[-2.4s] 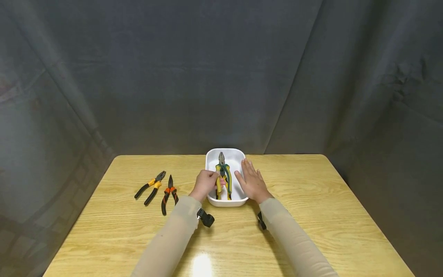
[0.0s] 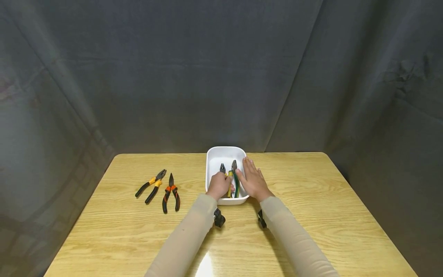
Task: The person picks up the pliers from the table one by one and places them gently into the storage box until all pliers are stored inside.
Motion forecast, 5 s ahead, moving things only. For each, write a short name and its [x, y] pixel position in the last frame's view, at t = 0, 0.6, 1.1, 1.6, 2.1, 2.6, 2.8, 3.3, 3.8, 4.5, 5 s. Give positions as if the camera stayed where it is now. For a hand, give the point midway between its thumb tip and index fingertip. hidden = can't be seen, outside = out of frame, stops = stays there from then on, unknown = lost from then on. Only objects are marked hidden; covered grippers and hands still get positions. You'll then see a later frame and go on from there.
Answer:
left hand: [234, 182] [235, 183] [236, 184] [236, 184] [234, 185] [233, 185] [234, 182] [236, 178] [237, 178] [227, 183] [214, 180]

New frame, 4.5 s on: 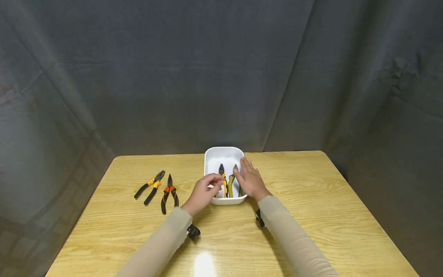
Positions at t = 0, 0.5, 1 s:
left hand: [225, 183] [212, 180] [201, 180]

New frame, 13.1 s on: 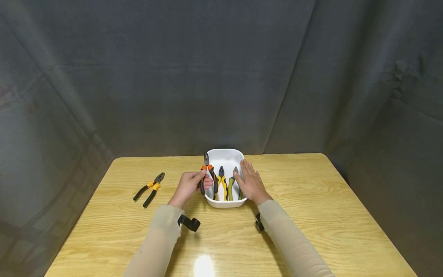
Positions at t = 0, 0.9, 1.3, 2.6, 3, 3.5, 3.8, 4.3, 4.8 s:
orange and black long-nose pliers: [208, 170] [220, 173] [221, 174] [227, 178] [227, 179] [227, 179] [228, 182] stops
left hand: [210, 175] [222, 178] [223, 179] [228, 184] stops

